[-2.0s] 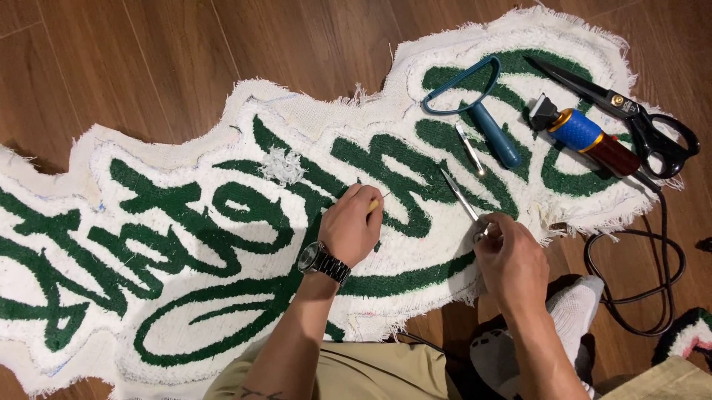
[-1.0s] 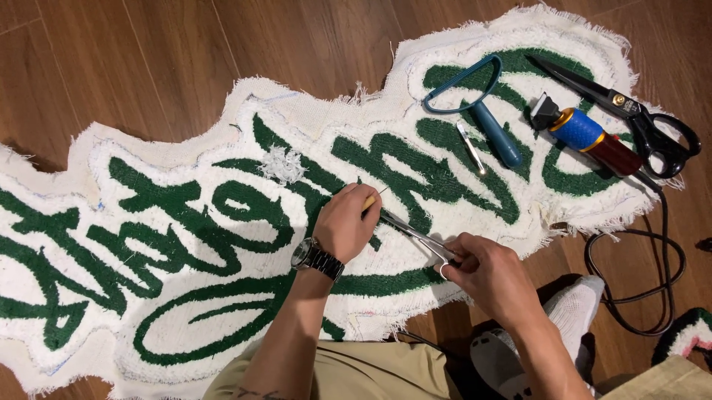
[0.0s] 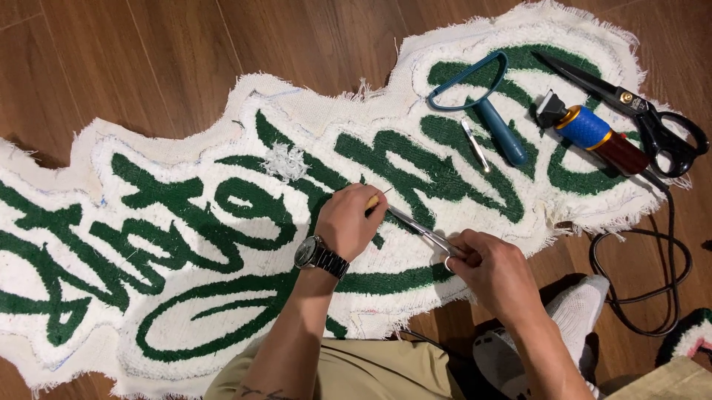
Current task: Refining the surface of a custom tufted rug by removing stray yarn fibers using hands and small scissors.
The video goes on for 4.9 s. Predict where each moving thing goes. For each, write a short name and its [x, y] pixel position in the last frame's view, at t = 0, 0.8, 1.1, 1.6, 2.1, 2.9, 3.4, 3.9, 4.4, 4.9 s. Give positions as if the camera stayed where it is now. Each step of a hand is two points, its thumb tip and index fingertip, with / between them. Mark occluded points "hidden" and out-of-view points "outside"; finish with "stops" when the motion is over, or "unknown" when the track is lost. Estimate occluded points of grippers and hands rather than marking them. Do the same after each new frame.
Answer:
small silver scissors: [428, 234] [428, 232] [428, 235] [429, 235] [429, 234] [430, 235] [432, 233] [438, 225] [441, 221] [446, 221]
wooden-handled needle pick: [374, 200] [376, 199] [367, 196] [381, 202] [374, 196] [379, 200] [364, 194] [377, 204] [359, 197] [338, 191]
left hand: [382, 202]/[381, 208] [378, 202]/[379, 206] [374, 198]/[376, 197] [382, 200]/[386, 203] [382, 197]/[384, 198] [382, 201]/[384, 202] [374, 197]/[376, 200] [379, 201]/[385, 202] [363, 198]/[364, 198] [345, 187]/[350, 186]
right hand: [456, 269]/[456, 262] [451, 260]/[447, 255] [447, 270]/[455, 259] [451, 268]/[453, 259] [452, 265]/[451, 258] [451, 262]/[447, 254] [448, 264]/[453, 255] [452, 260]/[459, 248] [450, 254]/[458, 238] [456, 263]/[463, 241]

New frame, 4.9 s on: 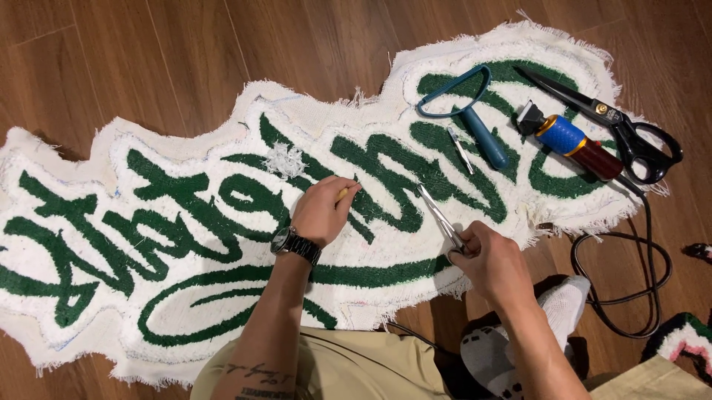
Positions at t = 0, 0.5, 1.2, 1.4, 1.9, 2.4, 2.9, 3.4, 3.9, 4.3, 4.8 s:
wooden-handled needle pick: [344, 192] [338, 187] [340, 193] [334, 187] [252, 169] [330, 213] [358, 217] stops
left hand: [351, 189]/[355, 188] [350, 197]/[348, 186] [350, 192]/[353, 190] [340, 188]/[341, 184] [279, 173]/[270, 175] [339, 201]/[349, 190] [362, 215]/[365, 211] stops
right hand: [455, 263]/[462, 243] [455, 252]/[461, 233] [438, 228]/[443, 224] [436, 229]/[443, 224] [443, 238]/[445, 228] [442, 227]/[446, 215] [381, 211]/[382, 202] stops

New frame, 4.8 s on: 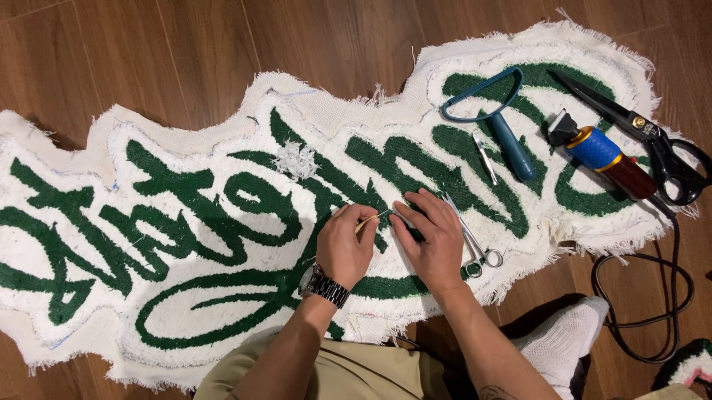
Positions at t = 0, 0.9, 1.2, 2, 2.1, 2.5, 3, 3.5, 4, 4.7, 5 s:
wooden-handled needle pick: [368, 220] [370, 220] [372, 220] [385, 215] [385, 217] [389, 214] [285, 176] [338, 216] [370, 220] stops
left hand: [373, 218]/[372, 216] [370, 222]/[373, 218] [371, 221]/[373, 216] [392, 220]/[387, 205] [390, 217]/[385, 204] [382, 206]/[377, 194] [300, 178]/[297, 168] [354, 192]/[359, 180] [370, 222]/[373, 215] stops

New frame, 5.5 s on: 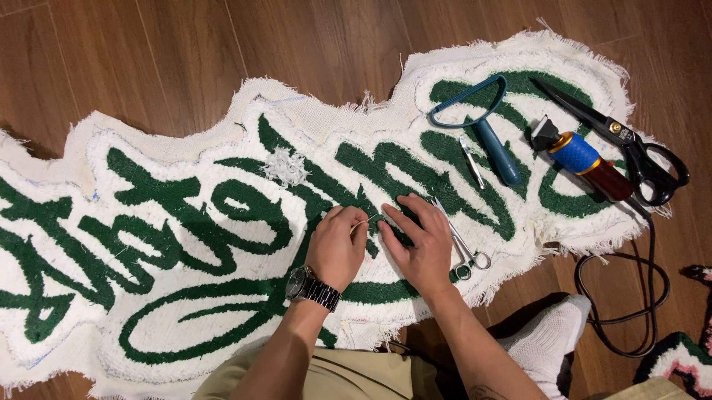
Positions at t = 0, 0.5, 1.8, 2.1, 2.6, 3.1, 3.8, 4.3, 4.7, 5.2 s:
wooden-handled needle pick: [363, 222] [362, 223] [363, 221] [362, 221] [361, 224] [362, 224] [361, 226] [342, 220] [360, 226] [340, 218]
left hand: [362, 225]/[362, 223] [361, 225]/[363, 223] [361, 223]/[363, 221] [360, 222]/[361, 221] [360, 227]/[361, 226] [360, 226]/[361, 224] [361, 227]/[360, 225] [356, 215]/[357, 213] [360, 228]/[360, 226] [352, 212]/[354, 210]

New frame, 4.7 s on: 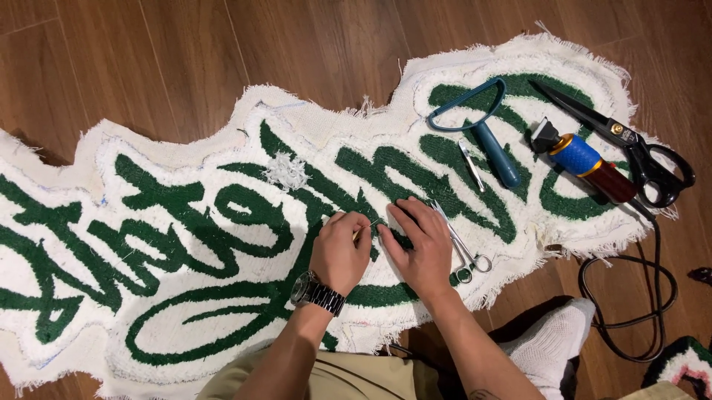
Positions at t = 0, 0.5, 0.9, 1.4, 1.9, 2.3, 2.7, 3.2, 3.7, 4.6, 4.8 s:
wooden-handled needle pick: [364, 228] [343, 220] [367, 212] [399, 222] [396, 223] [395, 222] [394, 220] [396, 208] [393, 219] stops
left hand: [363, 230]/[363, 228] [355, 213]/[357, 212] [365, 215]/[367, 208] [385, 228]/[380, 232] [386, 229]/[381, 240] [382, 229]/[382, 242] [378, 228]/[382, 242] [378, 227]/[382, 242] [379, 218]/[374, 212] [372, 211]/[373, 211] [371, 213]/[369, 213]
right hand: [379, 225]/[389, 208] [379, 225]/[388, 208] [381, 224]/[389, 207] [406, 232]/[399, 219] [401, 226]/[399, 220] stops

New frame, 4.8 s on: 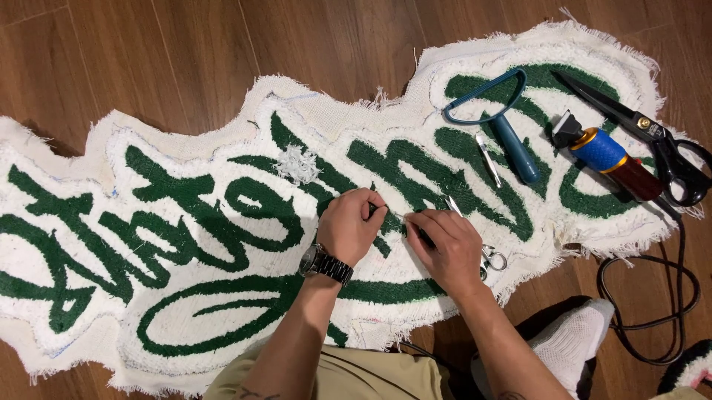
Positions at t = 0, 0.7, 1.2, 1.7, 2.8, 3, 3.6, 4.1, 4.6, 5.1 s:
left hand: [380, 212]/[378, 212] [382, 219]/[377, 216] [384, 210]/[387, 209] [383, 206]/[387, 205] [386, 216]/[388, 210] [385, 210]/[388, 211] [382, 213]/[389, 215] [383, 216]/[389, 213] [377, 218]/[378, 216] [303, 186]/[299, 182]

